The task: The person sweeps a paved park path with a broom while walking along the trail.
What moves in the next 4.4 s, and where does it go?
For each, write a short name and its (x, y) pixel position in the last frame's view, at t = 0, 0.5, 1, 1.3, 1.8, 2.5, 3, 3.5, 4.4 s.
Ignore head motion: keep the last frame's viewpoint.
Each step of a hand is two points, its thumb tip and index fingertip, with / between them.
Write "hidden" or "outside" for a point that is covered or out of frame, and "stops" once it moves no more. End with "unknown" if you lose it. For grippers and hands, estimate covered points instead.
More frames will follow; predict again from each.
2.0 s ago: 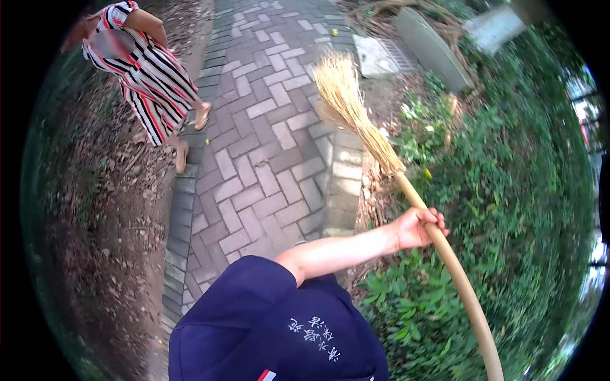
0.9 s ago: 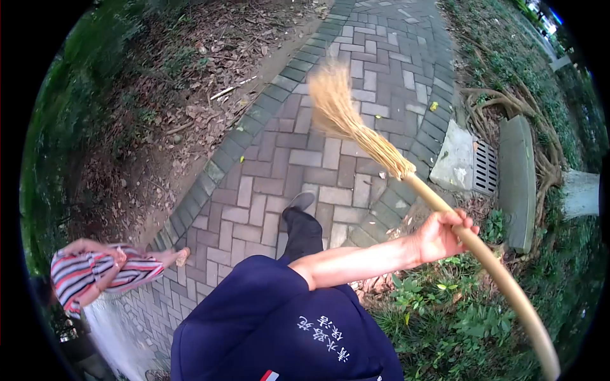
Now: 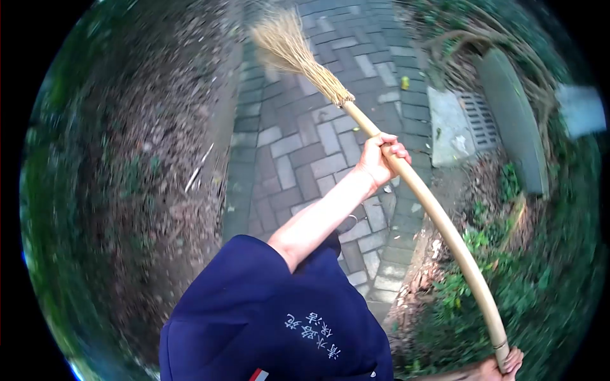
straw broom with bamboo handle: (386, 148) (351, 309) (253, 370) (238, 239) (250, 139) (382, 58) (437, 107) (477, 62) outside
left hand: (393, 143)/(390, 149) (357, 323)/(352, 320) (242, 375)/(240, 373) (266, 225)/(264, 223) (247, 166)/(244, 162) (372, 49)/(372, 46) (440, 118)/(434, 114) (474, 98)/(470, 98) (405, 7)/(406, 7)
right hand: (518, 370)/(510, 373) outside outside outside (100, 317)/(105, 317) (430, 217)/(424, 225) outside unknown

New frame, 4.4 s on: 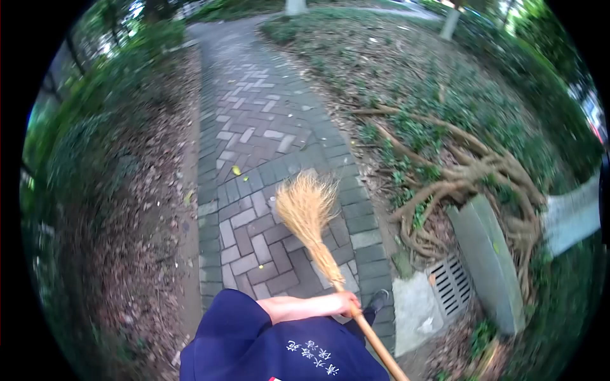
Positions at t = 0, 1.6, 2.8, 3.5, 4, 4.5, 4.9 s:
straw broom with bamboo handle: (341, 289) hidden (240, 41) (234, 58) (222, 66) (213, 73) (205, 69)

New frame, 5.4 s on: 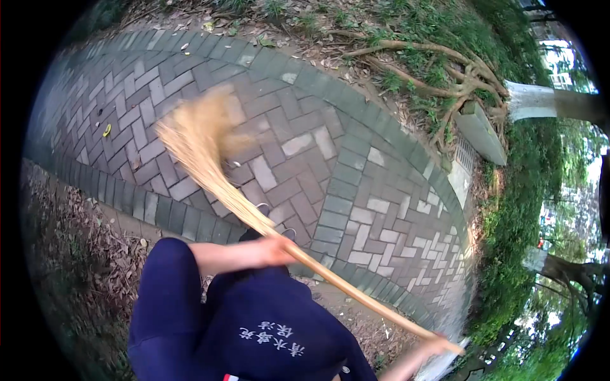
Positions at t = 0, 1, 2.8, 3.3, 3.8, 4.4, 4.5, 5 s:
straw broom with bamboo handle: (286, 248) hidden (131, 16) (112, 8) hidden hidden hidden hidden

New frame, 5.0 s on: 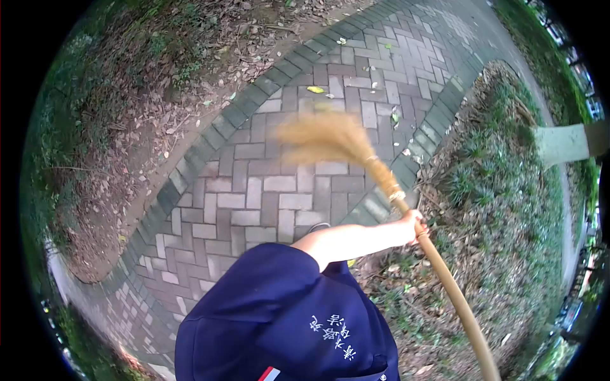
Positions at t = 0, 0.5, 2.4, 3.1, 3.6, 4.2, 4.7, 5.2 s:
straw broom with bamboo handle: (404, 210) (403, 128) hidden outside outside outside outside outside
left hand: (412, 227)/(412, 231) (406, 134)/(403, 137) unknown

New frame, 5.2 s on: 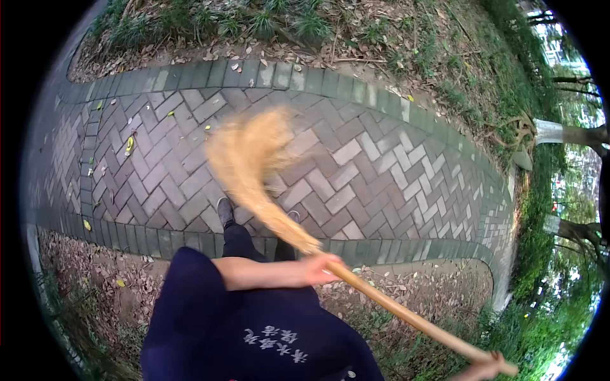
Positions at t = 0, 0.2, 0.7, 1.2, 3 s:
straw broom with bamboo handle: (334, 267) (251, 227) (368, 242) (372, 227) hidden
left hand: (338, 264)/(341, 265) (211, 196)/(212, 201) (388, 260)/(383, 259) (363, 223)/(362, 224) unknown
right hand: (500, 354)/(499, 353) (419, 281)/(421, 282) outside outside unknown

